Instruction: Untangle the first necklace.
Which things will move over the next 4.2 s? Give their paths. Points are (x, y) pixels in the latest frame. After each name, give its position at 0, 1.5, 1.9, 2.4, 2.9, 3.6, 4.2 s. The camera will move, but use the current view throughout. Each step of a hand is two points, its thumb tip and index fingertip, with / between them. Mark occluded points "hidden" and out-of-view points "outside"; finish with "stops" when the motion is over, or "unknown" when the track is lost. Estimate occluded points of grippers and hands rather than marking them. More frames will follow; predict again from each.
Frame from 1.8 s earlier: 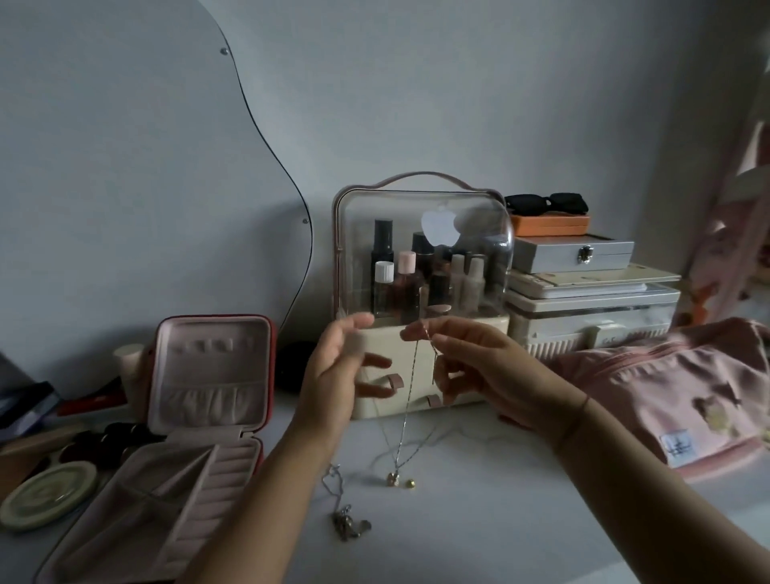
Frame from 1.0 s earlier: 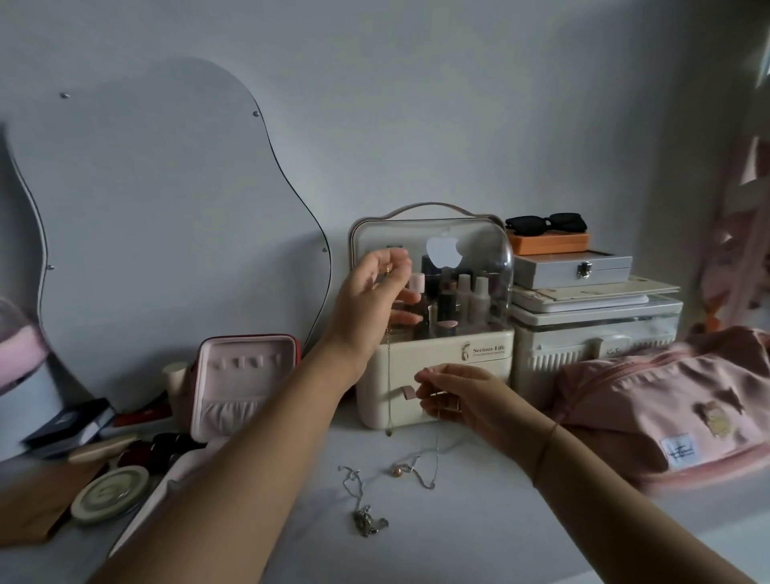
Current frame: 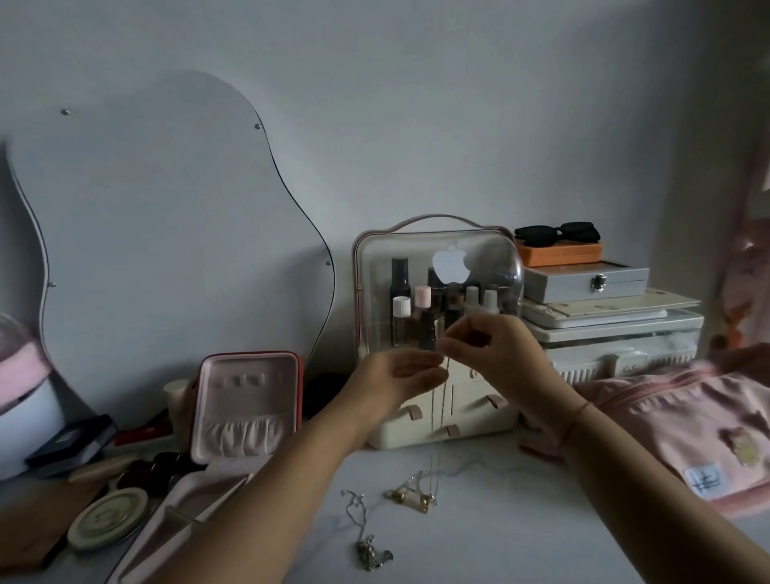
silver necklace with pearl pendant: (434, 427) (421, 385) (391, 404) (396, 487) (391, 475) (398, 464) (455, 463)
gold necklace with bead pendant: (409, 491) (409, 491) (409, 491) (448, 505) (465, 503) (436, 520) (436, 520)
left hand: (449, 374)/(447, 357) (395, 278)/(398, 279) (332, 301)/(336, 305) (386, 414)/(389, 416) (407, 424)/(412, 422) (415, 408)/(423, 409) (472, 413)/(480, 422)
right hand: (436, 344)/(440, 343) (447, 471)/(447, 486) (452, 463)/(448, 475) (440, 442)/(429, 451) (447, 428)/(436, 435) (412, 458)/(408, 449) (474, 415)/(461, 401)

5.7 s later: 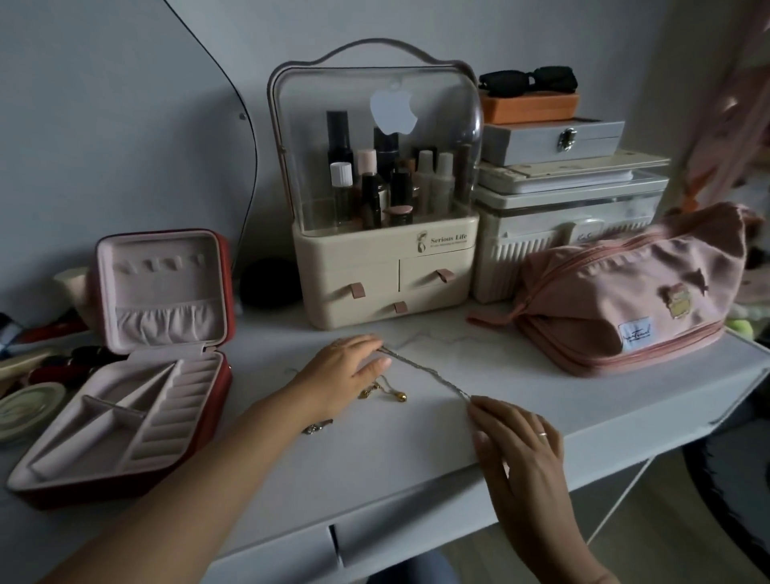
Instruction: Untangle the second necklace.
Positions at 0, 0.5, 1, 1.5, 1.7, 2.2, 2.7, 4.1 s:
gold necklace with bead pendant: (381, 389) (381, 389) (381, 389) (378, 387) (383, 386) (398, 398) (405, 395) (396, 386)
left hand: (386, 356)/(382, 332) (390, 339)/(382, 319) (397, 382)/(395, 361) (351, 371)/(365, 355) (341, 357)/(357, 338) (353, 359)/(356, 337) (367, 354)/(363, 331) (323, 394)/(322, 368)
right hand: (481, 424)/(466, 406) (483, 432)/(466, 408) (416, 395)/(423, 378) (403, 403)/(408, 410) (421, 416)/(424, 426) (439, 434)/(439, 415) (445, 437)/(447, 439) (418, 409)/(430, 394)

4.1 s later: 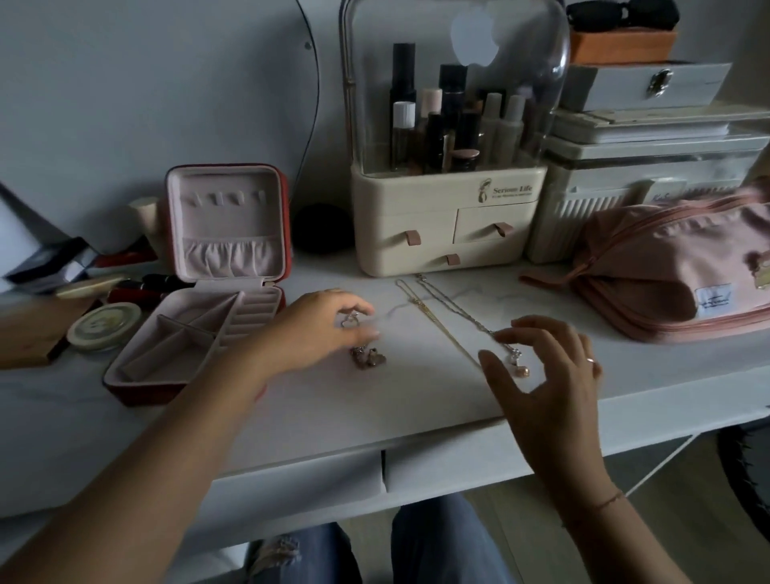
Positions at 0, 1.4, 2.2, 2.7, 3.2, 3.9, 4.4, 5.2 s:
thin silver necklace with charms: (363, 350) (382, 271) (377, 267) (382, 260) (377, 259) (379, 266) (385, 261) (378, 262)
left hand: (379, 334)/(376, 311) (392, 230)/(400, 248) (382, 232)/(396, 238) (388, 241)/(401, 241) (390, 247)/(392, 246) (386, 260)/(395, 241) (392, 242)/(403, 245) (388, 242)/(396, 240)
right hand: (476, 353)/(490, 340) (397, 239)/(387, 234) (391, 229)/(377, 243) (394, 232)/(389, 237) (390, 237)/(390, 235) (394, 231)/(390, 237) stops

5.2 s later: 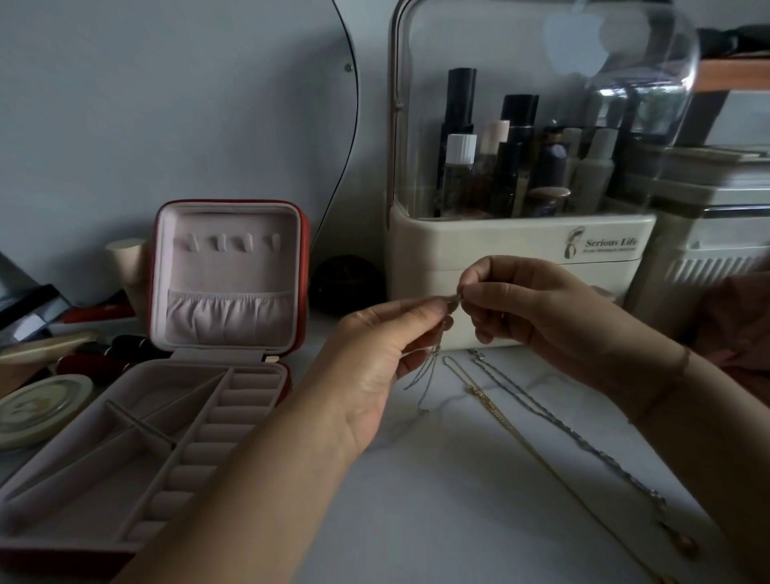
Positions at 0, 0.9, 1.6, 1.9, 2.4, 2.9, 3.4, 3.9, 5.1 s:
thin silver necklace with charms: (438, 341) (448, 340) (452, 316) (452, 333) (452, 336) (449, 310) (454, 300) (452, 297) (456, 327)
left hand: (448, 309)/(460, 306) (442, 302)/(458, 319) (411, 272)/(407, 308) (430, 278)/(429, 308) (468, 321)/(471, 329) (426, 298)/(412, 312) (423, 313)/(412, 314) (410, 287)/(416, 294) (427, 305)/(418, 290)
right hand: (463, 299)/(459, 300) (454, 317)/(451, 324) (479, 286)/(491, 295) (468, 294)/(469, 296) (470, 302)/(462, 307) (476, 286)/(480, 299) (480, 273)/(511, 293) (482, 277)/(490, 295) (468, 291)/(472, 304)

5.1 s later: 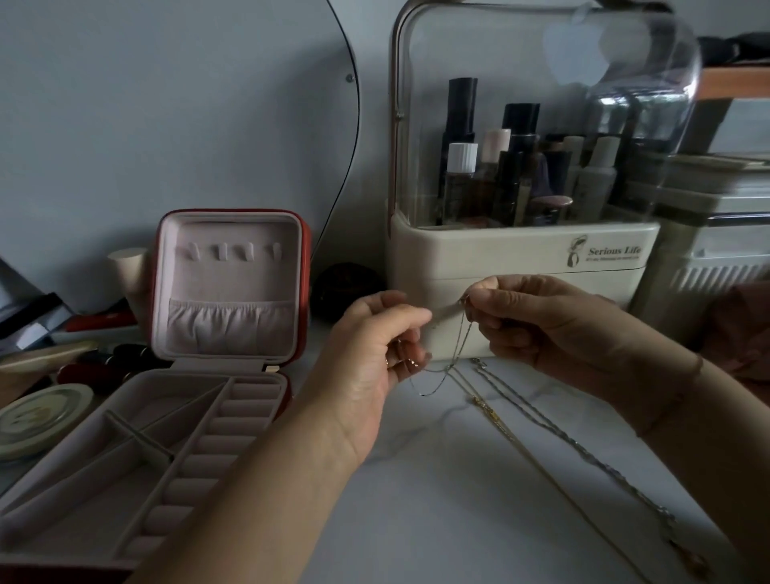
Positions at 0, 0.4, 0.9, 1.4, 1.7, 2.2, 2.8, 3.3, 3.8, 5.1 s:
thin silver necklace with charms: (457, 337) (460, 333) (450, 327) (455, 296) (461, 347) (456, 356) (448, 356) (451, 365) (455, 364) (453, 311)
left hand: (428, 315)/(419, 300) (468, 332)/(465, 323) (433, 301)/(419, 344) (381, 301)/(377, 327) (382, 302)/(393, 312) (446, 308)/(466, 329) (449, 321)/(455, 327) (445, 322)/(455, 331) (450, 314)/(457, 332) (371, 290)/(368, 315)
right hand: (469, 301)/(474, 315) (470, 302)/(474, 317) (472, 301)/(470, 318) (499, 265)/(501, 282) (479, 292)/(453, 300) (475, 300)/(451, 291) (464, 306)/(449, 308) (455, 336)/(444, 342) (461, 333)/(448, 338) (499, 273)/(496, 275)

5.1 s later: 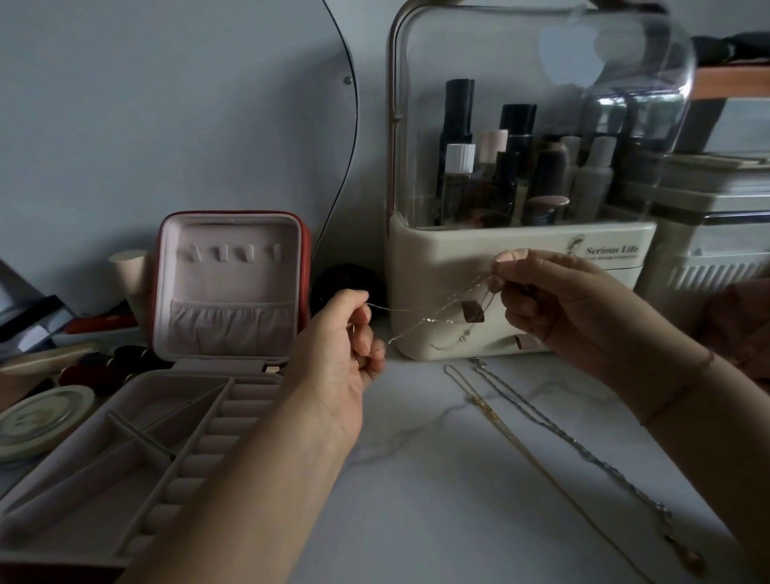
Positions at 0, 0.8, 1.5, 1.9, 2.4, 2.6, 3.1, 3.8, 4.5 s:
thin silver necklace with charms: (451, 311) (449, 355) (445, 354) (449, 351) (444, 350) (438, 306) (446, 325) (457, 338) (443, 348)
left hand: (370, 291)/(367, 316) (449, 319)/(459, 330) (450, 323)/(463, 324) (449, 324)/(457, 329) (427, 291)/(429, 336) (397, 279)/(398, 323) (398, 284)/(393, 317) (447, 315)/(455, 311) (441, 312)/(448, 312)
right hand: (496, 273)/(494, 275) (468, 314)/(442, 299) (464, 324)/(445, 312) (466, 322)/(453, 320) (472, 302)/(459, 305) (476, 292)/(467, 295) (474, 296)/(467, 295) (462, 306)/(450, 304) (453, 323)/(446, 315)

